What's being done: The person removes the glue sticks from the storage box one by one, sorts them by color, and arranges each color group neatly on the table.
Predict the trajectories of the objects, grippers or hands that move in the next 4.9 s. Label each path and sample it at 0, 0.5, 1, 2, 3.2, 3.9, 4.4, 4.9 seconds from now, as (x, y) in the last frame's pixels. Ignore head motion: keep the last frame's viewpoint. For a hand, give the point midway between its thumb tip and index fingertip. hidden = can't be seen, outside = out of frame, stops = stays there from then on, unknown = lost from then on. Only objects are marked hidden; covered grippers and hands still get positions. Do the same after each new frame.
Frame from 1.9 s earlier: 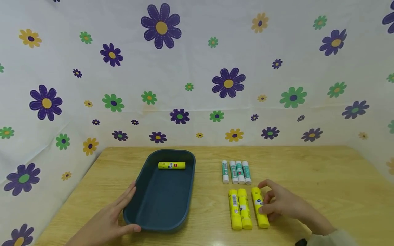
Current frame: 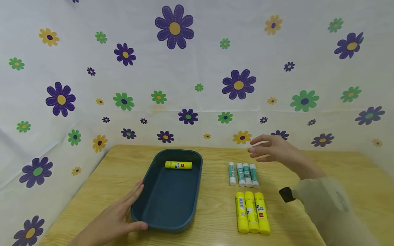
yellow glue stick: (179, 165) (179, 165) (179, 165) (179, 165) (174, 169) (171, 178) (166, 186) (168, 186)
right hand: (249, 145) (226, 137) (208, 138) (184, 141) (176, 159) (176, 172) (162, 178) (166, 180)

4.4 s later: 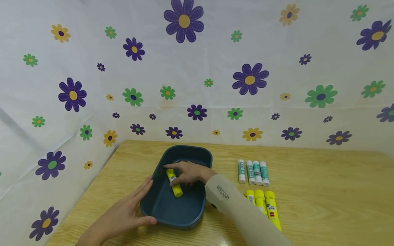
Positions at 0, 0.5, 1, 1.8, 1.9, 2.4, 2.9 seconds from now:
yellow glue stick: (174, 182) (177, 182) (178, 184) (209, 160) (217, 161) (252, 173) (278, 192)
right hand: (170, 175) (174, 176) (175, 181) (207, 157) (215, 156) (249, 168) (272, 187)

